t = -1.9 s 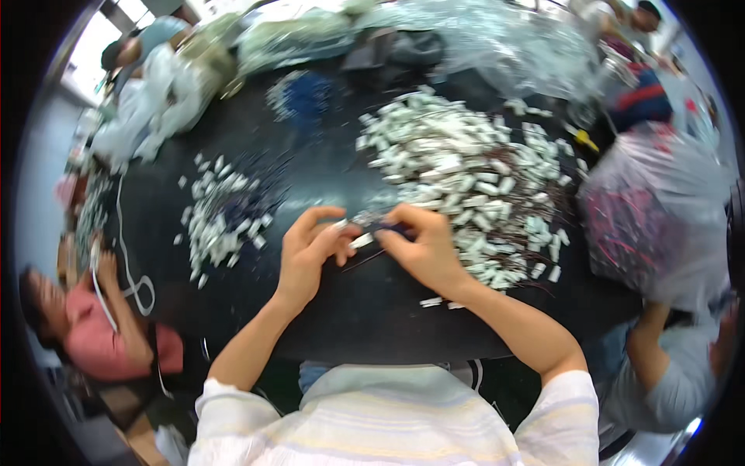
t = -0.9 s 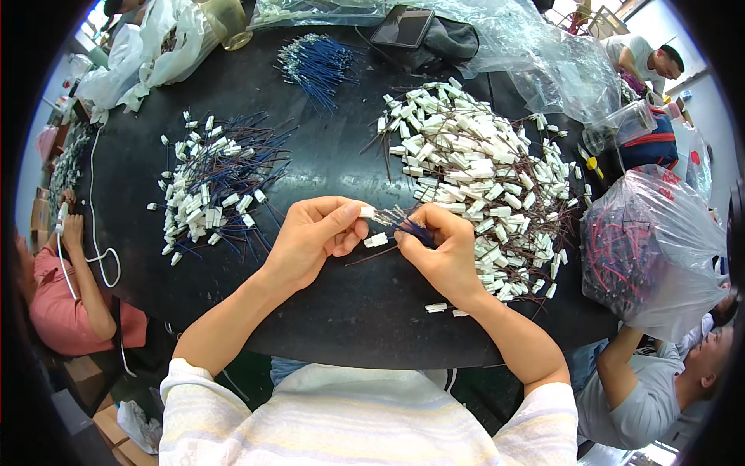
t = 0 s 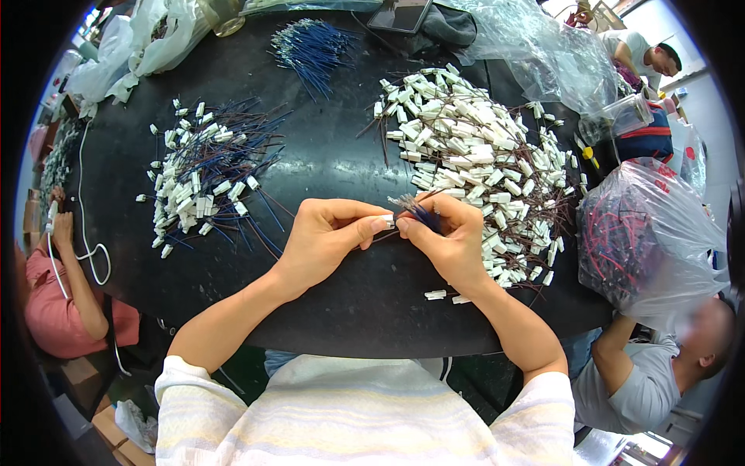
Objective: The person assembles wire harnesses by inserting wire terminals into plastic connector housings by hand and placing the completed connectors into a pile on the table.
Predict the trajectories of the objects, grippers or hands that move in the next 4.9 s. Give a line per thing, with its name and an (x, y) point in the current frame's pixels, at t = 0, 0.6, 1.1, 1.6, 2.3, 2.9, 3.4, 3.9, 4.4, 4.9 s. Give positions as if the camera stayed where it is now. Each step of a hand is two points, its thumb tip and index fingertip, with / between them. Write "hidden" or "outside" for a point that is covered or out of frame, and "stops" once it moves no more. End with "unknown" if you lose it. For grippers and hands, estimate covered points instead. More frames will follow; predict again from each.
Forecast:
bundle of blue wires: (421, 214) (427, 216) (442, 193) (407, 217) (407, 215) (403, 219) (405, 218) (402, 225) (419, 214) (418, 210)
white connector with brown wire: (380, 226) (386, 227) (393, 211) (378, 265) (370, 248) (368, 253) (369, 256) (374, 265) (375, 242) (372, 227)
white connector with brown wire: (385, 220) (386, 219) (393, 205) (368, 260) (360, 243) (359, 250) (360, 251) (361, 257) (366, 237) (365, 225)
white connector with brown wire: hidden hidden (409, 228) (367, 203) (347, 202) (358, 208) (371, 216) (369, 225) (382, 209) (384, 201)
white connector with brown wire: hidden hidden hidden hidden hidden hidden hidden hidden (414, 123) (370, 189)
left hand: (381, 220)/(387, 216) (383, 215)/(392, 216) (395, 238)/(398, 218) (355, 192)/(359, 191) (347, 175)/(337, 200) (356, 180)/(341, 210) (369, 190)/(357, 221) (384, 169)/(388, 160) (400, 152)/(406, 143) (362, 197)/(366, 185)
right hand: (402, 222)/(409, 223) (405, 221)/(404, 220) (440, 197)/(420, 201) (396, 225)/(404, 228) (397, 225)/(403, 233) (392, 227)/(398, 239) (391, 228)/(396, 237) (391, 234)/(393, 241) (403, 222)/(404, 226) (404, 215)/(409, 219)

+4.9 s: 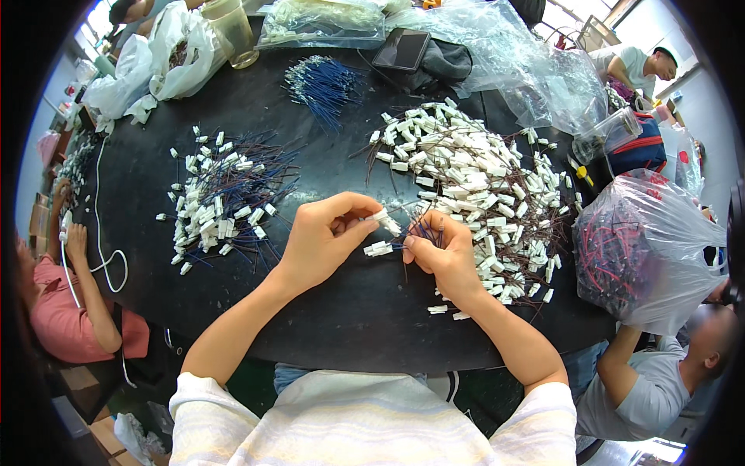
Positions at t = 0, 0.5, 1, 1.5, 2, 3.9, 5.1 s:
white connector with brown wire: (381, 250) (377, 255) (377, 255) (376, 262) (377, 257) (385, 275) hidden
white connector with brown wire: (374, 248) (373, 253) (374, 253) (373, 261) (369, 256) (376, 272) hidden
white connector with brown wire: (391, 226) (387, 235) (385, 236) (382, 245) (378, 238) (379, 253) hidden
white connector with brown wire: (378, 216) (375, 222) (370, 227) (380, 240) (381, 235) hidden hidden
left hand: (371, 223)/(375, 212) (375, 232)/(377, 219) (369, 231)/(373, 222) (371, 243)/(379, 233) (360, 199)/(370, 187) (374, 241)/(383, 236) (387, 162)/(393, 157)
right hand: (410, 238)/(414, 242) (406, 243)/(410, 243) (406, 242)/(411, 243) (404, 249)/(409, 250) (402, 242)/(401, 243) (408, 246)/(404, 251) (411, 219)/(410, 225)

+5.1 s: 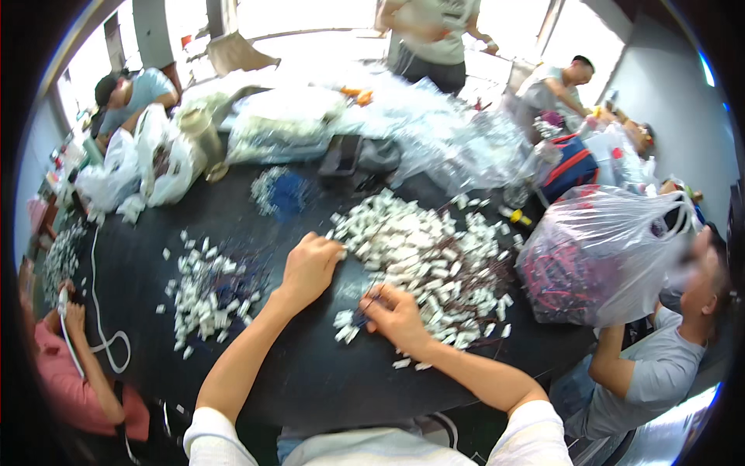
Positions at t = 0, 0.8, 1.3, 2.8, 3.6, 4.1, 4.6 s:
bundle of blue wires: (375, 302) (378, 308) (379, 316) (363, 318) (374, 309) (372, 313) (380, 300)
white connector with brown wire: (342, 252) (343, 303) (348, 316) hidden hidden hidden hidden
left hand: (338, 257)/(342, 251) (339, 309)/(340, 303) (341, 321)/(342, 313) (340, 292)/(342, 290) (349, 307)/(345, 313) (349, 313)/(346, 289) (232, 294)/(233, 266)
right hand: (363, 299)/(364, 303) (366, 315)/(367, 318) (367, 319)/(369, 322) (358, 314)/(355, 329) (366, 313)/(369, 315) (361, 320)/(366, 322) (367, 306)/(358, 307)

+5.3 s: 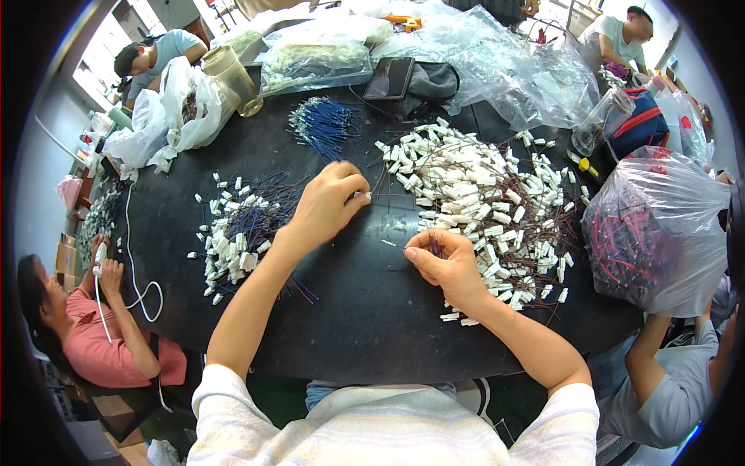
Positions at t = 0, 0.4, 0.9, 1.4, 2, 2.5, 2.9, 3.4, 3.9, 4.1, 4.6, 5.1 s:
bundle of blue wires: (433, 246) (439, 249) (437, 251) (431, 238) (424, 233) (408, 229) (398, 227) (400, 228) (394, 232) (394, 234) (429, 243) (431, 250)
white connector with brown wire: (364, 196) (371, 241) (388, 254) (283, 238) hidden hidden hidden hidden hidden hidden hidden hidden
white connector with brown wire: hidden hidden hidden hidden (391, 155) (387, 163) (388, 160) (392, 166) (373, 163) (375, 201) (377, 237) (375, 248)
left hand: (364, 198)/(365, 188) (371, 249)/(371, 236) (385, 260)/(386, 252) (285, 253)/(283, 229) (384, 156)/(395, 143) (380, 169)/(389, 161) (380, 171)/(386, 166) (384, 176)/(391, 172) (366, 163)/(370, 157) (371, 204)/(371, 199) (378, 245)/(374, 236) (376, 255)/(372, 246)
right hand: (408, 252)/(408, 252) (408, 255)/(409, 256) (408, 255)/(405, 256) (417, 242)/(410, 237) (419, 238)/(408, 233) (410, 235)/(402, 242) (402, 234)/(390, 237) (405, 235)/(394, 238) (394, 239)/(390, 239) (392, 245)/(392, 244) (409, 256)/(410, 256) (412, 257)/(415, 256)

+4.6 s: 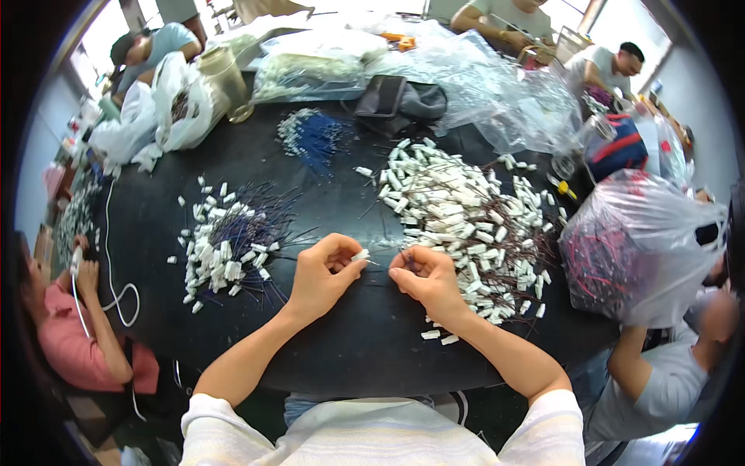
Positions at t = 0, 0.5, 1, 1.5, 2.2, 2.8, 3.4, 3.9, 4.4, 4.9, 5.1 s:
bundle of blue wires: (411, 262) (412, 268) (412, 269) (408, 255) (389, 252) (409, 260) (412, 265) (409, 269) (403, 252) (383, 256) (384, 254)
white connector with brown wire: (360, 255) (359, 266) (371, 274) (313, 247) hidden hidden hidden hidden hidden hidden hidden
white connector with brown wire: (363, 171) (363, 171) (363, 171) (363, 171) (358, 180) (359, 254) (353, 266) (369, 278) hidden hidden hidden
left hand: (361, 263)/(357, 254) (359, 273)/(355, 263) (369, 278)/(368, 272) (312, 251)/(311, 244) (352, 181)/(356, 179) (357, 260)/(356, 253) (358, 272)/(359, 259) (370, 281)/(372, 274) (260, 238)/(264, 220) (360, 177)/(367, 179) (363, 178)/(370, 175)
right hand: (391, 274)/(392, 274) (394, 275)/(397, 274) (393, 278)/(394, 276) (397, 264)/(391, 265) (389, 257)/(376, 265) (398, 264)/(396, 267) (394, 271)/(396, 272) (391, 274)/(387, 272) (403, 261)/(388, 259) (389, 259)/(376, 255) (382, 260)/(379, 258)

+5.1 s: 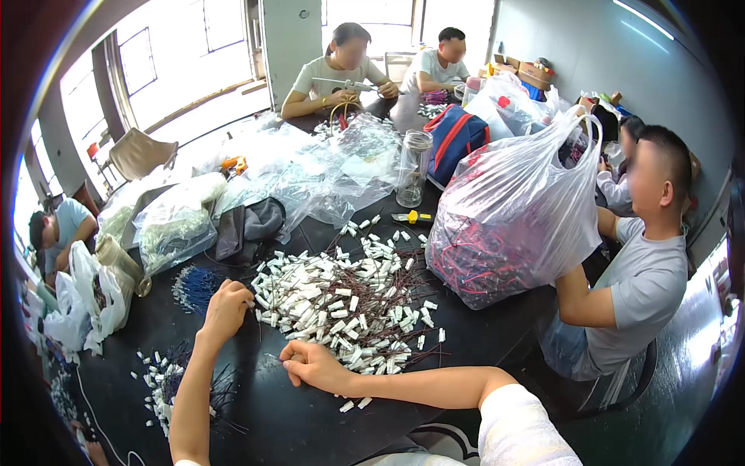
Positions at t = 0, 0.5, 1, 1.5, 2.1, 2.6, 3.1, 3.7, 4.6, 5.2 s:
bundle of blue wires: (284, 358) (284, 365) (304, 368) (303, 370) (295, 377) (294, 380) (294, 380) (291, 375) (288, 297) (312, 371)
white connector with brown wire: (253, 301) (234, 364) (267, 379) (273, 380) (281, 387) (284, 391) (285, 391) (280, 388) hidden hidden
left hand: (246, 304)/(249, 299) (234, 369)/(231, 367) (271, 385)/(263, 381) (275, 384)/(267, 382) (281, 393)/(276, 387) (284, 395)/(282, 385) (284, 397)/(283, 390) (278, 394)/(277, 390) (302, 392)/(296, 377) (276, 384)/(270, 381)
right hand: (284, 363)/(283, 362) (283, 374)/(285, 373) (292, 375)/(294, 373) (293, 376)/(295, 374) (293, 386)/(291, 384) (292, 388)/(288, 384) (292, 390)/(291, 385) (287, 386)/(288, 382) (294, 300)/(276, 306) (301, 377)/(302, 374)

